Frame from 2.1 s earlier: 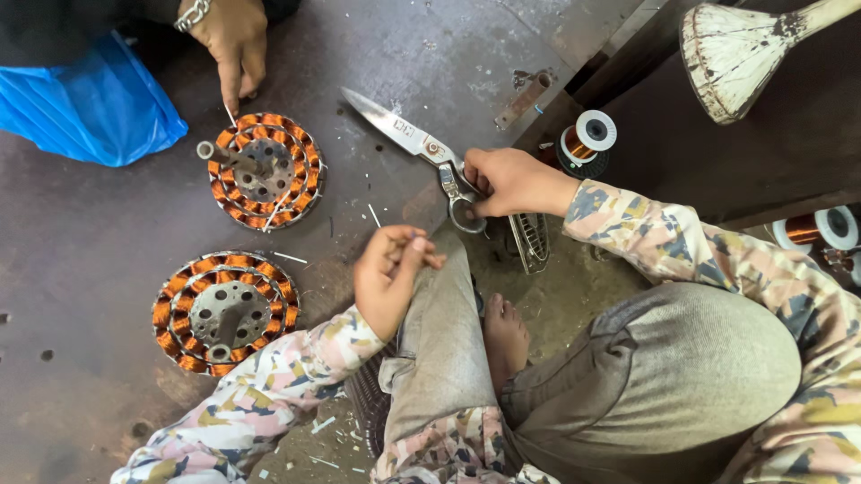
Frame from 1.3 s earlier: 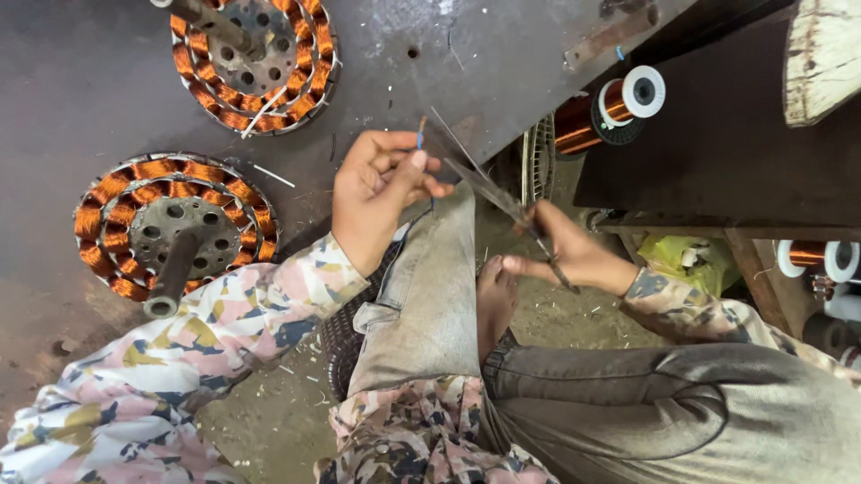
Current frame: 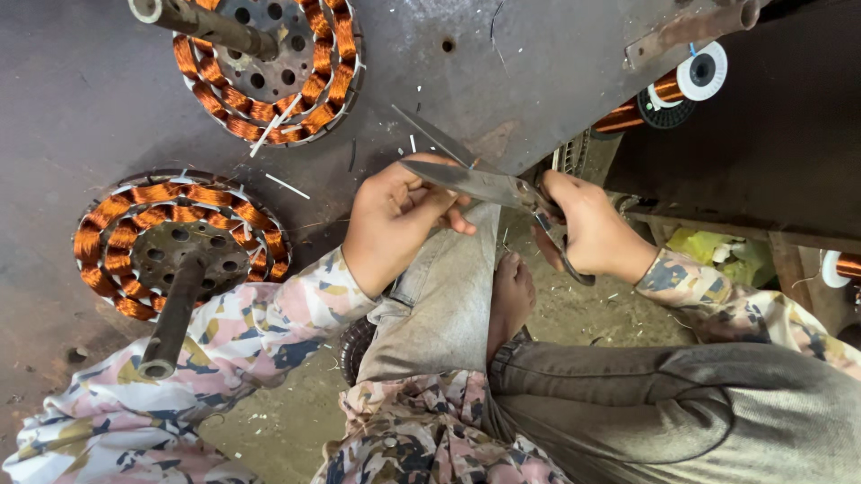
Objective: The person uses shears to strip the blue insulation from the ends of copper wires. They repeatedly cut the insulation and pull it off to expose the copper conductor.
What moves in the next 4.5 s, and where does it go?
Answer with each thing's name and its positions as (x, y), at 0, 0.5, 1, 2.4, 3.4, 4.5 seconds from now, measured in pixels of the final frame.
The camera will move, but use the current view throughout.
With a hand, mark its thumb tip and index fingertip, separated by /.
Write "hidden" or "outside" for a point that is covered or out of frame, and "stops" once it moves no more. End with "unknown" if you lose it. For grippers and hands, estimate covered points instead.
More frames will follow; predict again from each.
blue insulated wire: hidden (456, 177) (471, 185) (463, 162) hidden (480, 174)
left hand: (449, 191)/(458, 174) (451, 184)/(461, 170) (460, 199)/(463, 179) (455, 196)/(454, 208) (469, 199)/(474, 192) (457, 205)/(465, 190)
right hand: (540, 231)/(556, 210) (528, 248)/(549, 218) (512, 237)/(544, 200) (517, 220)/(559, 211) (537, 226)/(557, 207) (512, 236)/(542, 206)

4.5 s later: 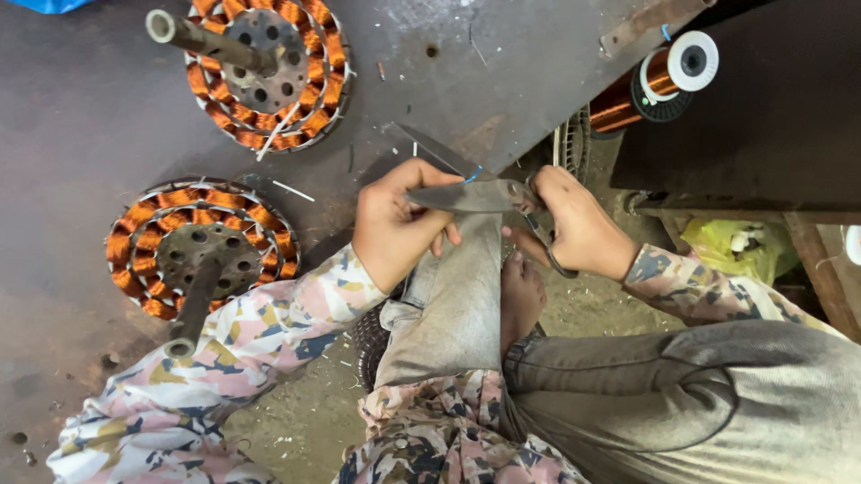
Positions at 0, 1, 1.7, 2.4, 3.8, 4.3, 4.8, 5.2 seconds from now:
large metal shears: (509, 194) (503, 193) (506, 188) (503, 181) (505, 176) (504, 183) (493, 170) (495, 178)
blue insulated wire: (471, 176) (459, 168) (463, 167) (455, 153) (456, 153) (447, 222) (448, 217) (455, 220)
left hand: (451, 206)/(458, 191) (452, 185)/(452, 187) (451, 196)/(455, 194) (449, 175)/(450, 179) (442, 168)/(451, 185) (431, 180)/(412, 198) (433, 172)/(433, 194) (436, 165)/(447, 187)
right hand: (510, 235)/(537, 203) (503, 233)/(532, 196) (520, 223)/(544, 207) (504, 224)/(535, 189) (528, 225)/(540, 174) (533, 229)/(552, 199) (519, 219)/(536, 196) (498, 235)/(518, 191)

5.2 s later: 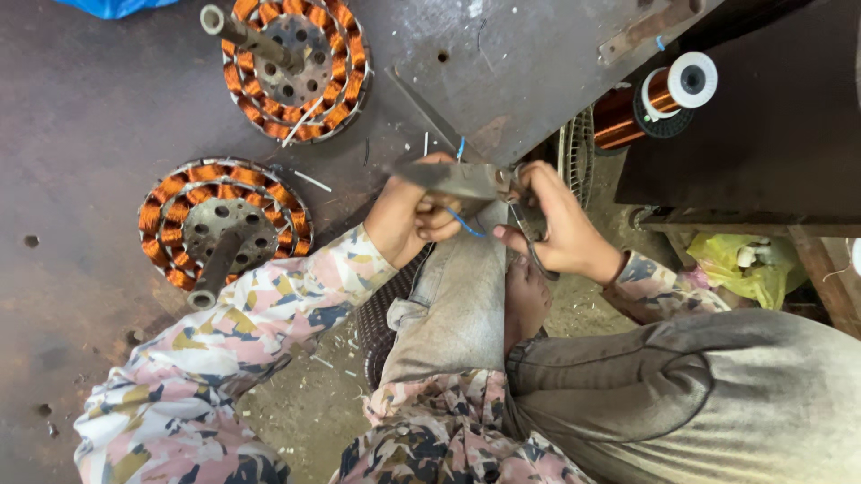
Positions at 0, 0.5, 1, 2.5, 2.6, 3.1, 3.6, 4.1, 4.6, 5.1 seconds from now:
large metal shears: (495, 179) (512, 147) (523, 141) (527, 128) (531, 114) (538, 39) (534, 26) stops
blue insulated wire: (457, 218) (493, 186) (484, 183) (475, 172) (474, 173) (486, 186) (498, 199) (504, 213) (502, 228) (505, 229)
left hand: (440, 166)/(450, 187) (488, 202)/(496, 201) (478, 193)/(483, 202) (463, 187)/(466, 180) (463, 189)/(467, 182) (488, 206)/(496, 180) (491, 207)/(502, 172) (496, 220)/(506, 199) (490, 237)/(490, 224) (494, 236)/(486, 227)
right hand: (499, 236)/(518, 194) (505, 199)/(535, 204) (512, 193)/(530, 202) (512, 187)/(529, 194) (526, 174)/(542, 178) (521, 140)/(528, 101) (513, 211)/(506, 194) (522, 220)/(522, 209) (516, 231)/(519, 220) (517, 229)/(520, 221)

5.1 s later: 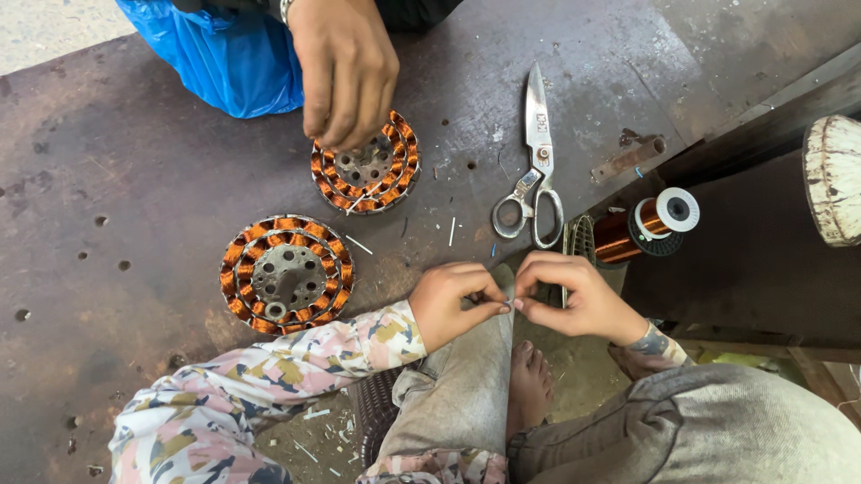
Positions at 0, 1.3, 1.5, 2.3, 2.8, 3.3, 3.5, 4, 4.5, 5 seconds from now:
large metal shears: (541, 156) (541, 156) (541, 156) (541, 156) (541, 156) (541, 156) (541, 156) (541, 156) (543, 166) (544, 197)
blue insulated wire: (511, 304) (510, 303) (510, 305) (511, 302) (508, 297) (508, 295) (508, 295) (509, 263) (509, 254) (501, 248)
left hand: (502, 309)/(495, 301) (504, 316)/(497, 304) (505, 317)/(489, 303) (506, 314)/(492, 301) (505, 305)/(498, 294) (506, 302)/(494, 291) (507, 306)/(494, 290) (500, 284)/(496, 287) (497, 277)/(494, 268) (488, 268)/(493, 257)
right hand: (522, 305)/(524, 297) (526, 307)/(527, 295) (525, 307)/(528, 295) (529, 304)/(530, 293) (515, 298)/(513, 287) (513, 296)/(520, 286) (513, 296)/(520, 288) (539, 242)/(540, 233) (532, 237)/(555, 226) (539, 265)/(557, 244)

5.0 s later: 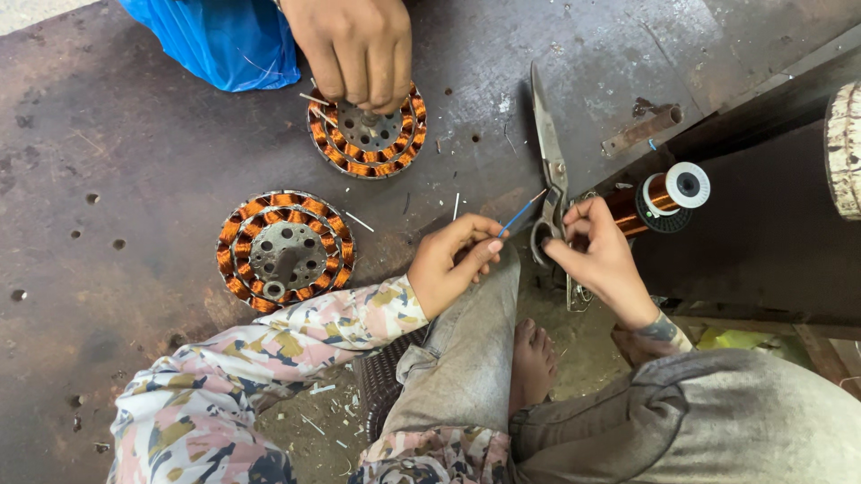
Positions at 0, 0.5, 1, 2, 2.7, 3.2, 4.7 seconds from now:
large metal shears: (556, 172) (540, 223) (521, 284) (515, 255) (521, 272) (520, 270) (508, 265)
blue insulated wire: (510, 225) (498, 209) (496, 210) (511, 224) (514, 235) (508, 229) (496, 254)
left hand: (495, 246)/(501, 234) (486, 239)/(492, 225) (488, 236)/(489, 224) (481, 250)/(488, 242) (496, 260)/(482, 260) (495, 256)/(496, 253) (519, 265)/(469, 271)
right hand: (548, 243)/(568, 222) (540, 307)/(535, 291) (522, 339)/(527, 322) (494, 298)/(531, 271) (525, 301)/(541, 293) (511, 290)/(542, 305) (499, 316)/(519, 310)

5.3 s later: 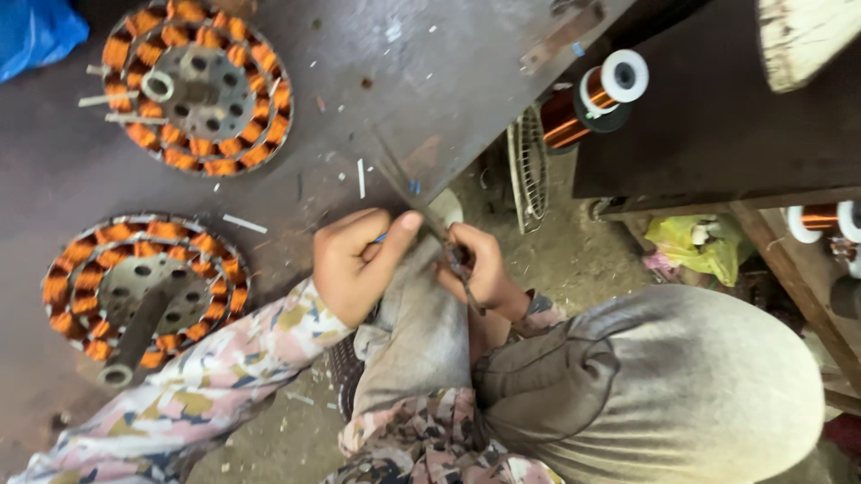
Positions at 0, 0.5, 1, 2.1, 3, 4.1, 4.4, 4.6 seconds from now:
large metal shears: (437, 235) (438, 229) (429, 228) (434, 230) (454, 228) (445, 233) stops
blue insulated wire: (382, 238) (415, 188) (411, 198) (416, 212) (384, 230) (436, 212) (424, 201) (418, 196)
left hand: (412, 220)/(374, 251) (406, 215)/(398, 204) (396, 226)/(395, 209) (404, 223)/(404, 210) (403, 221)/(400, 213) (410, 233)/(416, 213) (410, 236)/(408, 230) (404, 229)/(404, 224)
right hand: (440, 265)/(459, 260) (437, 269)/(462, 264) (436, 271)/(463, 262) (428, 292)/(427, 250) (464, 255)/(485, 252) (426, 278)/(459, 247) (448, 261)/(470, 253) (447, 252)/(476, 257)

